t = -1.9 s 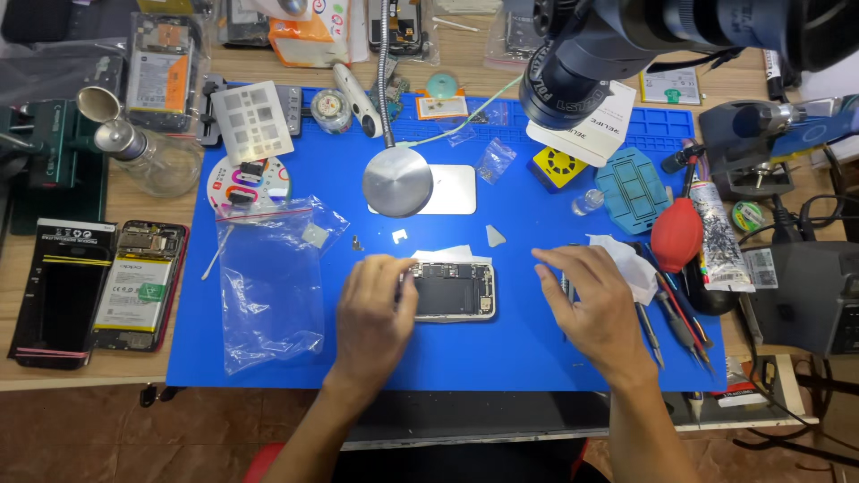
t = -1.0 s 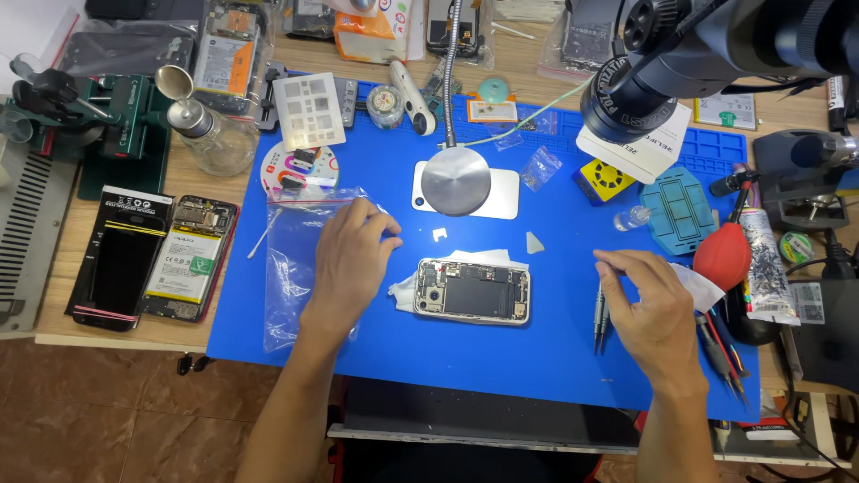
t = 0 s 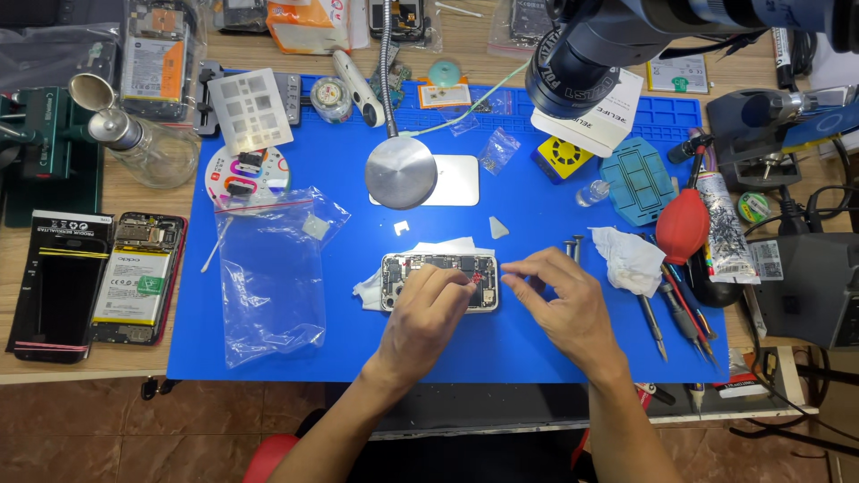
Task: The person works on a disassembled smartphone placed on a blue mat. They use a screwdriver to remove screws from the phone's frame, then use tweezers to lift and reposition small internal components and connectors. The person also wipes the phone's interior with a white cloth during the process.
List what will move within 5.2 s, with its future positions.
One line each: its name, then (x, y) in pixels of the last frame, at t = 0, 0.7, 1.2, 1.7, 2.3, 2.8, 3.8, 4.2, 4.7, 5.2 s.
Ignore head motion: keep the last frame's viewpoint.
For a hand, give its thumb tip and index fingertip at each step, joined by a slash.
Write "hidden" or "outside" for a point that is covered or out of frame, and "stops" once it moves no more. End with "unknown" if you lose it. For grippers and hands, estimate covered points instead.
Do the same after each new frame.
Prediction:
small metal bracket with red sticker: (476, 278) (521, 255) (515, 256) (514, 253) (513, 253) (482, 261) (480, 259) (469, 261) (475, 253) (494, 245)
left hand: (472, 285)/(467, 294) (467, 288)/(482, 270) (460, 289)/(483, 270) (466, 297)/(482, 265) (424, 274)/(439, 252) (423, 266)/(434, 254) (415, 259)/(423, 250) (424, 265)/(429, 256) (361, 244)/(372, 231) (364, 237)/(364, 228)
right hand: (506, 278)/(501, 268) (532, 250)/(533, 252) (524, 252)/(524, 253) (524, 255)/(524, 245) (525, 250)/(523, 250) (493, 259)/(490, 256) (489, 260)/(491, 256) (480, 255)/(476, 254) (484, 251)/(482, 250) (505, 240)/(503, 240)

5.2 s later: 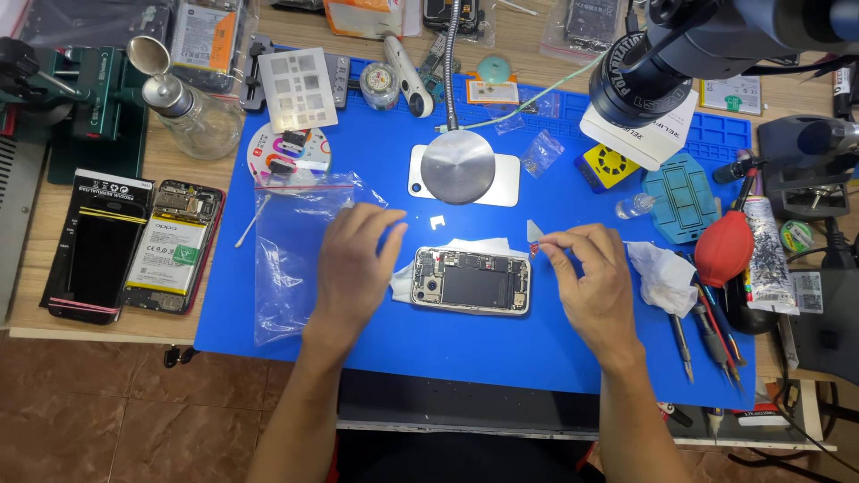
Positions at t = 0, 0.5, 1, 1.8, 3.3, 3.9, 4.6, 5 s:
small metal bracket with red sticker: (534, 247) (510, 232) (478, 222) stops
small silver cover plate: (438, 221) (437, 220) (466, 234) (518, 260) (544, 235) (539, 227) (508, 224) (508, 224)
large clear zip bag: (293, 263) (293, 263) (293, 263) (293, 263) (293, 263) (293, 263) (270, 264) (253, 262)
crumpled white cloth: (663, 278) (663, 278) (663, 278) (663, 278) (663, 278) (663, 278) (663, 278) (715, 288)
left hand: (403, 226)/(404, 217) (436, 224)/(432, 217) (447, 223)/(450, 218) (506, 250)/(517, 227) (483, 258)/(495, 250) (386, 215)/(386, 212) (331, 246)/(321, 214) (361, 243)/(359, 241)
right hand: (547, 243)/(543, 243) (517, 225)/(519, 221) (497, 209)/(493, 204) (522, 272)/(524, 261) (550, 240)/(554, 231) (542, 233)/(550, 224) (544, 235)/(542, 223) (602, 257)/(601, 238)

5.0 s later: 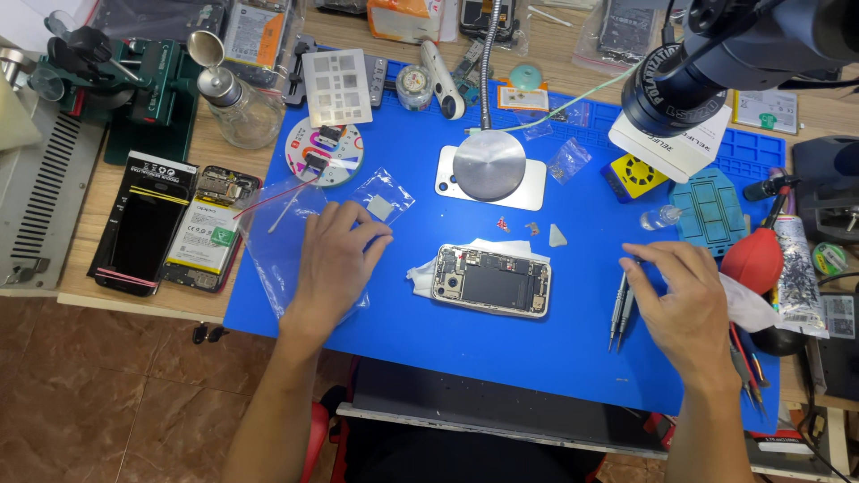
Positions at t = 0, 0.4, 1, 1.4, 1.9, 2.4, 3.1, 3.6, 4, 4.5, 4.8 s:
large clear zip bag: (285, 248) (295, 248) (302, 254) (319, 256) stops
crumpled white cloth: (742, 302) (733, 263) (743, 273) (750, 275) (744, 269) stops
slim metal screwdriver: (627, 311) (627, 311) (627, 311) (627, 311) (627, 311) (655, 296) (686, 271) (675, 241) (659, 228) (636, 221) (669, 218)
left hand: (388, 236)/(387, 234) (403, 225)/(403, 233) (438, 208)/(441, 213) (449, 214)/(449, 214) (468, 220)/(457, 221) (516, 230)/(511, 212) (520, 239)/(515, 223) (530, 248)/(525, 232) (532, 247)/(526, 232) (475, 236)/(482, 235) (417, 226)/(405, 211)
right hand: (626, 264)/(627, 246) (641, 271)/(645, 250) (657, 280)/(659, 261) (689, 283)/(694, 269) (667, 310)/(667, 296) (644, 302)/(646, 288) (657, 299)/(667, 274) (607, 258)/(715, 236) (595, 254)/(688, 233) (587, 246)/(605, 193) (617, 250)/(615, 233)

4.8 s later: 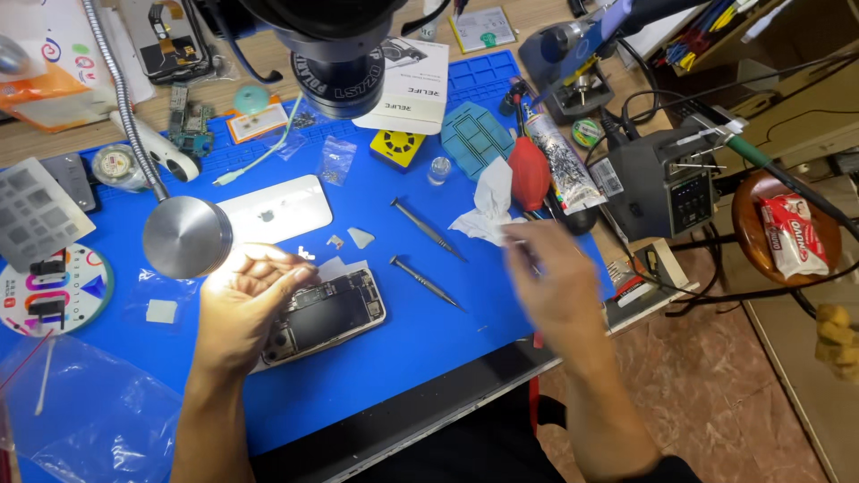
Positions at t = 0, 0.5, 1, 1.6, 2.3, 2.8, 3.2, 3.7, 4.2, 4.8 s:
thick gray screwdriver: hidden (608, 276) (530, 263) (484, 252) (483, 248) (504, 246) (513, 252) (493, 258) (462, 256) (452, 263)
left hand: (308, 271)/(292, 259) (368, 253)/(354, 243) (418, 267)/(408, 255) (430, 269)/(424, 254) (434, 266)/(423, 248) (416, 252)/(419, 239) (468, 328)/(450, 293) (478, 326)/(443, 281) stops
right hand: (503, 243)/(496, 229) (598, 279)/(609, 269) (543, 269)/(586, 240) (492, 259)/(535, 233) (479, 261)/(529, 229) (503, 257)/(555, 227) (509, 264)/(552, 239) (490, 272)/(525, 243) (462, 273)/(479, 238) (450, 279)/(460, 253)

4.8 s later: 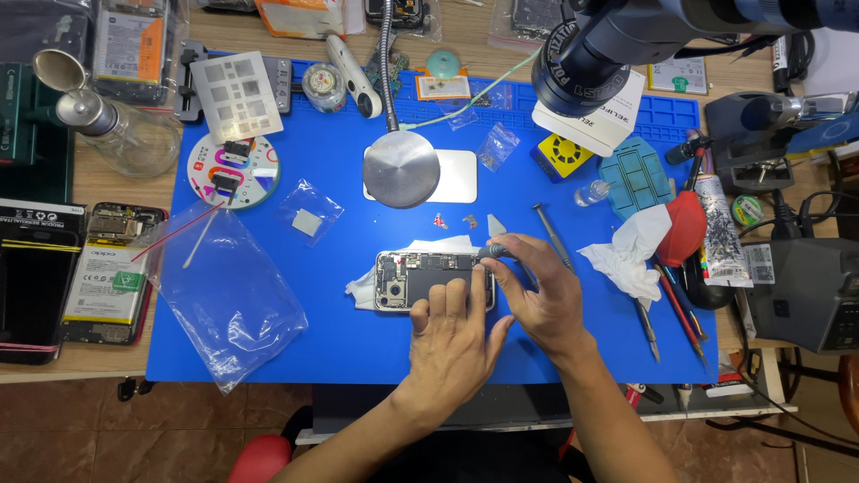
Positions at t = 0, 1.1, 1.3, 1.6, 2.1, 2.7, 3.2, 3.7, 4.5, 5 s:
thick gray screwdriver: (494, 251) (489, 251) (496, 248) (527, 231) (533, 238) (549, 261) (534, 272) (527, 258) (497, 245) (498, 243)
left hand: (509, 319)/(477, 269) (509, 318)/(478, 269) (508, 318)/(478, 270) (481, 296)/(482, 269) (490, 284)/(484, 270) (483, 282)/(484, 280) (480, 280)/(482, 279) (489, 288)/(480, 264) (525, 324)/(476, 267) (523, 322)/(476, 262)
right hand: (488, 267)/(507, 242) (490, 266)/(499, 241) (500, 262)/(519, 235) (533, 239)/(568, 201) (539, 245)/(571, 206) (548, 273)/(611, 243) (529, 287)/(583, 267) (521, 270)/(567, 248) (500, 260)/(519, 236) (502, 259)/(523, 235)

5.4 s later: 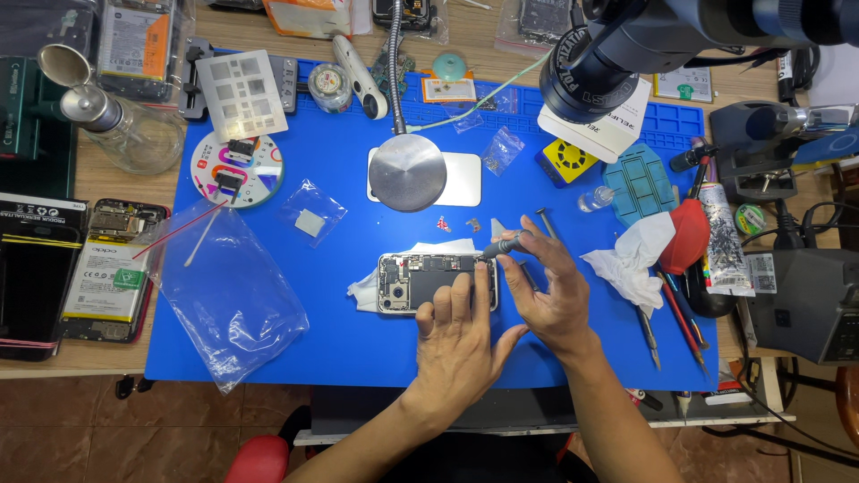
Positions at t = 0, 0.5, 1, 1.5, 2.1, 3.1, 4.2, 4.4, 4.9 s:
thick gray screwdriver: (499, 247) (493, 251) (492, 250) (490, 251) (491, 254) (524, 227) (563, 221) (565, 223) (542, 243)
left hand: (525, 326)/(478, 267) (524, 325)/(478, 266) (523, 325)/(478, 267) (519, 323)/(480, 266) (521, 326)/(484, 272) (490, 296)/(481, 266) (380, 213)/(375, 220) (418, 226)/(408, 220) (467, 258)/(455, 247)
right hand: (503, 262)/(524, 239) (500, 265)/(506, 245) (500, 262)/(504, 242) (500, 264)/(506, 248) (498, 265)/(500, 251) (525, 242)/(554, 220) (561, 228)/(603, 213) (562, 230)/(610, 214) (543, 254)/(600, 225)

